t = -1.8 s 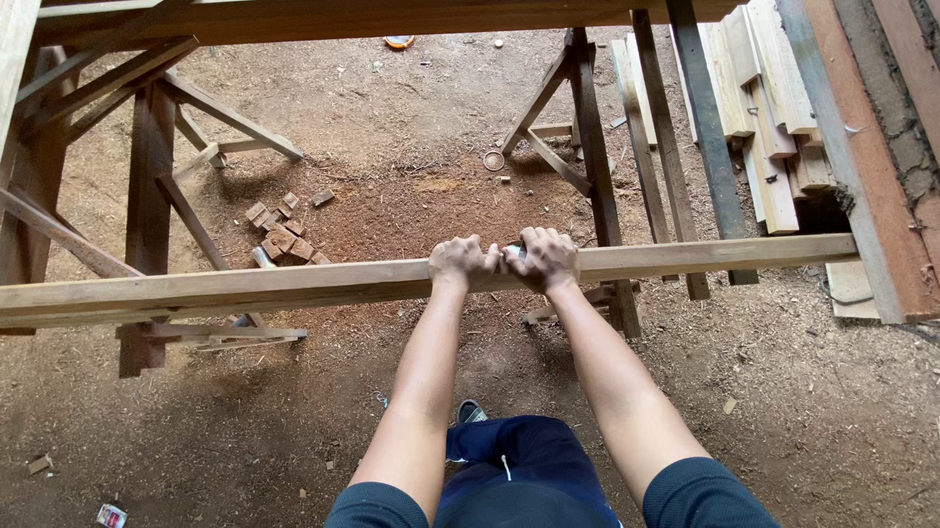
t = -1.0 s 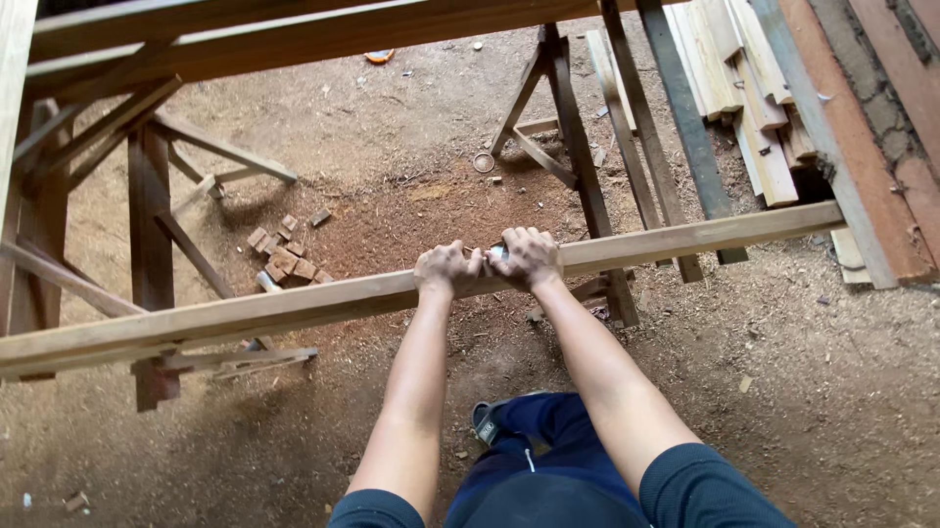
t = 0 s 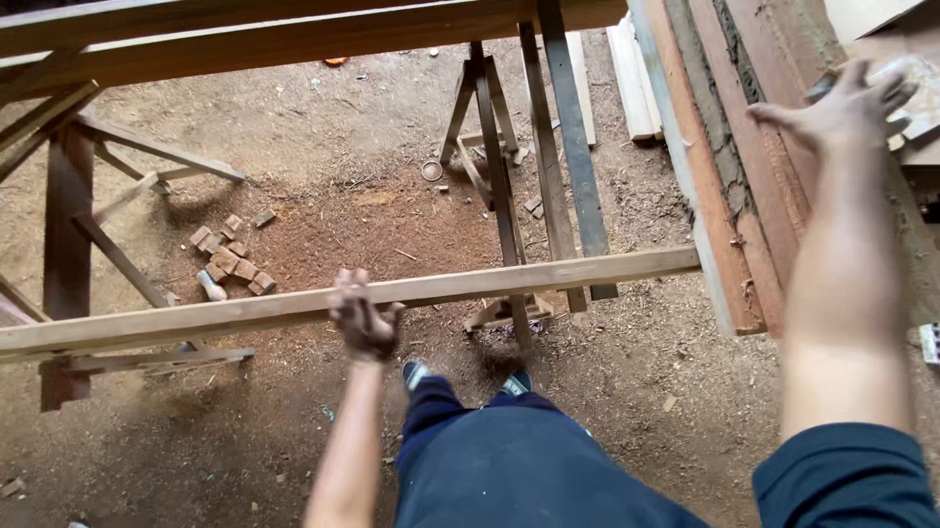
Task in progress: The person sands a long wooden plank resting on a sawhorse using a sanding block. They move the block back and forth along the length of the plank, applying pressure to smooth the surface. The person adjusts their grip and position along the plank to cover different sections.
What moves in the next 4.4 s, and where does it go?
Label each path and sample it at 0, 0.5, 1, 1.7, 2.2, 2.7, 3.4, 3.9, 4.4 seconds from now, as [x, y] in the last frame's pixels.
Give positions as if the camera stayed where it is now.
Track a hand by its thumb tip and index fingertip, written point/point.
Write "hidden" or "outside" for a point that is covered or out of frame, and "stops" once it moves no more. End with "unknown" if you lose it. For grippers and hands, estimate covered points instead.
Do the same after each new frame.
grey sanding block: [822, 88] [836, 79] [792, 103] [745, 197] [750, 201] [678, 222] [505, 245] [537, 240] [551, 229]
wide reddish wooden plank: [808, 51] [808, 51] [831, 180] [736, 149] [735, 134] [612, 156] [370, 266] [416, 280] [452, 270]
left hand: [399, 304]/[359, 271] [544, 309]/[536, 251] [643, 127]/[719, 48] [646, 107]/[734, 59] [639, 98]/[732, 40] [507, 143]/[565, 55] [382, 276]/[383, 240] [397, 303]/[393, 250] [149, 301]/[107, 295]
right hand: [760, 112]/[872, 51] [777, 105]/[859, 76] [748, 114]/[817, 107] [692, 200]/[801, 167] [698, 201]/[795, 171] [645, 227]/[706, 163] [489, 264]/[495, 210] [513, 237]/[549, 247] [526, 225]/[562, 238]

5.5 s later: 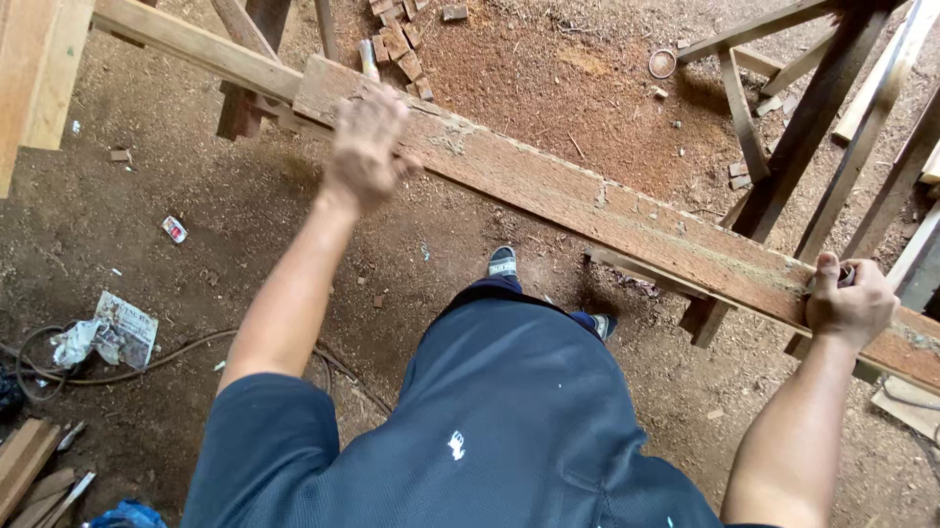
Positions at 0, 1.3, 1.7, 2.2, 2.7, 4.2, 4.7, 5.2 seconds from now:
grey sanding block: [846, 276] [570, 207] [600, 243] [562, 222] [568, 231] [413, 126] hidden hidden
wide reddish wooden plank: [643, 233] [659, 244] [661, 260] [660, 238] [632, 226] [574, 204] stops
left hand: [424, 164]/[408, 105] [480, 213]/[479, 145] [480, 215]/[443, 136] [444, 172]/[403, 86] [397, 102]/[331, 38] [412, 138]/[414, 79] [433, 163]/[434, 104] [420, 149]/[425, 94]
right hand: [830, 259]/[840, 282] [509, 207]/[531, 169] [553, 234]/[581, 189] [501, 214]/[531, 165] [519, 229]/[544, 177] [407, 140]/[435, 96] [455, 153]/[488, 122] [402, 160]/[457, 122]

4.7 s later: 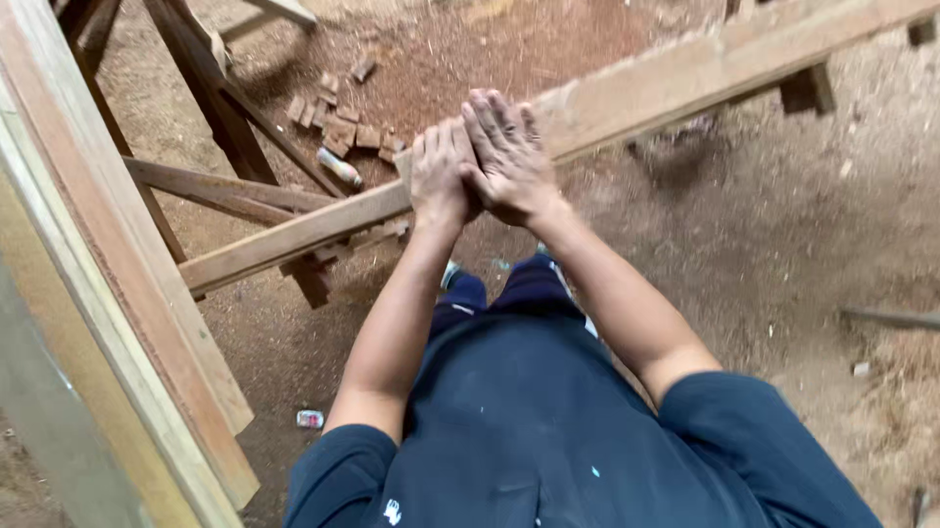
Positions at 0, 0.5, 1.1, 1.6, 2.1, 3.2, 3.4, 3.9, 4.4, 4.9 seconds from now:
left hand: [488, 167]/[458, 120] [471, 165]/[441, 121] [484, 191]/[423, 123] [479, 191]/[429, 98] [502, 169]/[449, 104] [515, 176]/[468, 99] [515, 175]/[469, 101] [493, 151]/[462, 92] [493, 154]/[461, 97] [507, 166]/[460, 97]
right hand: [500, 142]/[505, 94] [473, 183]/[486, 116] [474, 186]/[487, 100] [461, 197]/[462, 115] [525, 119]/[549, 39] [586, 124]/[621, 40] [510, 197]/[520, 119] [474, 206]/[484, 119] [481, 210]/[489, 122] [516, 196]/[512, 109]

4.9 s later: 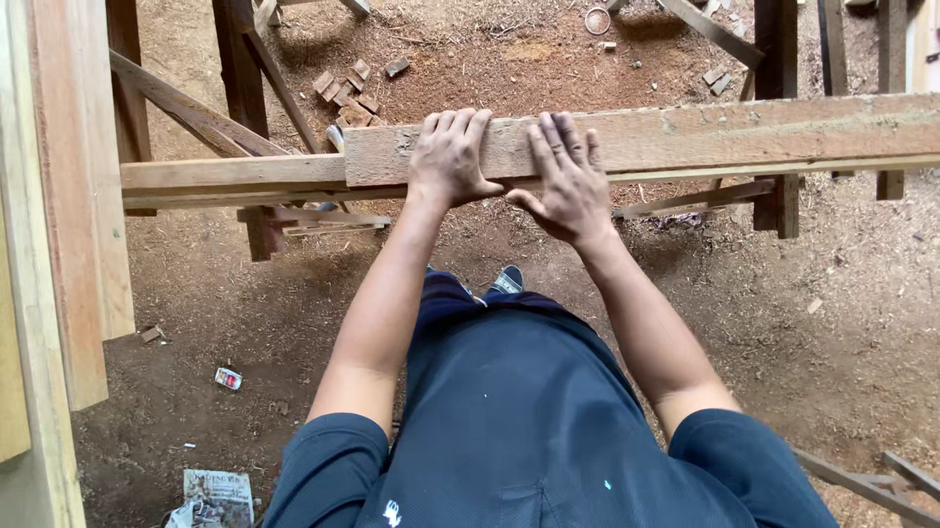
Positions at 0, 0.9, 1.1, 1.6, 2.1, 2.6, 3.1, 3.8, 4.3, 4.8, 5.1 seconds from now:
grey sanding block: hidden hidden hidden hidden hidden hidden hidden [542, 137] [526, 144] [608, 139] [596, 148]
left hand: [504, 186]/[481, 108] [505, 187]/[476, 106] [505, 187]/[476, 106] [505, 184]/[476, 108] [491, 169]/[478, 107] [502, 189]/[479, 108] [501, 187]/[478, 116] [502, 195]/[479, 115] [497, 202]/[476, 120] stops
right hand: [497, 212]/[523, 134] [487, 226]/[509, 140] [490, 213]/[515, 136] [474, 219]/[502, 132] [461, 214]/[496, 134] [500, 175]/[544, 105] [508, 170]/[560, 98] [496, 201]/[537, 125] [477, 216]/[517, 134] [579, 152]/[627, 108] [591, 166]/[609, 152]

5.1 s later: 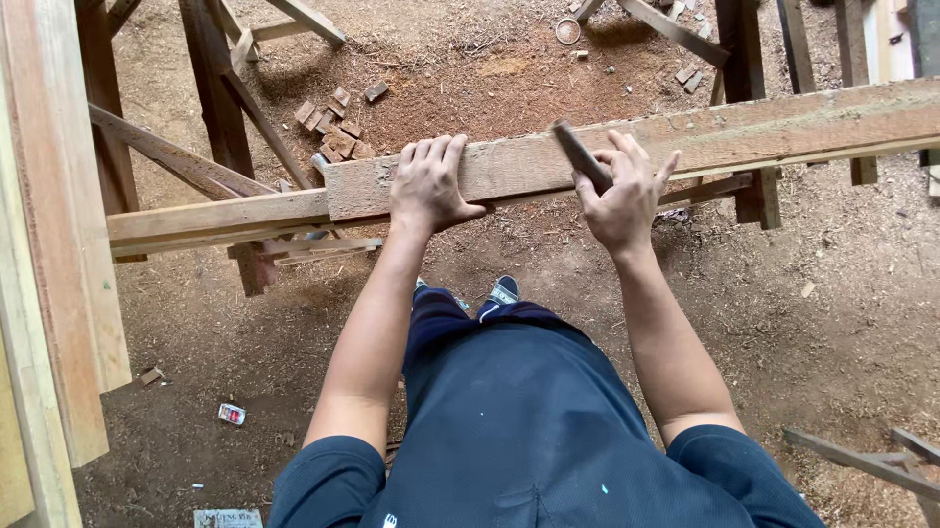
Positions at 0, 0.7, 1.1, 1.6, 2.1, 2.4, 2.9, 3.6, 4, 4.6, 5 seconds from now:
grey sanding block: [582, 155] [523, 175] [598, 164] [599, 162] [613, 132] [526, 154] [579, 148] [528, 188] [530, 180] [524, 179] [555, 168]
left hand: [489, 216]/[458, 134] [488, 221]/[457, 141] [489, 227]/[456, 144] [481, 226]/[446, 139] [476, 223]/[443, 149] [478, 221]/[444, 149] [469, 225]/[447, 141] [470, 226]/[449, 136] [475, 218]/[452, 143] [490, 230]/[458, 133] [558, 209]/[536, 155]
right hand: [579, 173]/[595, 158] [539, 163]/[537, 154] [585, 151]/[582, 150] [591, 160]/[577, 149] [605, 128]/[602, 128] [541, 155]/[536, 145] [589, 143]/[572, 132] [559, 183]/[542, 176] [552, 174]/[548, 158] [546, 195]/[528, 170] [566, 162]/[561, 152]

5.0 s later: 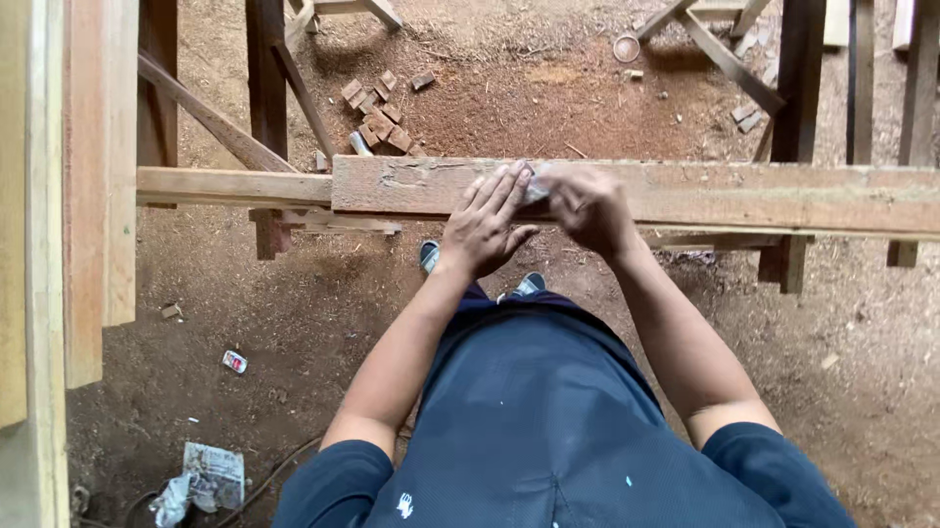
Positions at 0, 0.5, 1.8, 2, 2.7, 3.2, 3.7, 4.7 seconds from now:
grey sanding block: [538, 185] [545, 178] [494, 160] [456, 145] [510, 163] [479, 172] [539, 169] [542, 166]
left hand: [535, 226]/[522, 169] [516, 195]/[527, 176] [473, 162]/[475, 157] [449, 157]/[451, 152] [475, 167]/[485, 165] [446, 184]/[455, 173] [442, 199]/[407, 148] [444, 183]/[395, 136]
right hand: [550, 181]/[546, 170] [564, 142]/[571, 134] [578, 142]/[581, 146] [580, 144]/[581, 147] [575, 139]/[581, 144] [545, 199]/[581, 105] [556, 179]/[551, 145] [554, 179]/[555, 145]

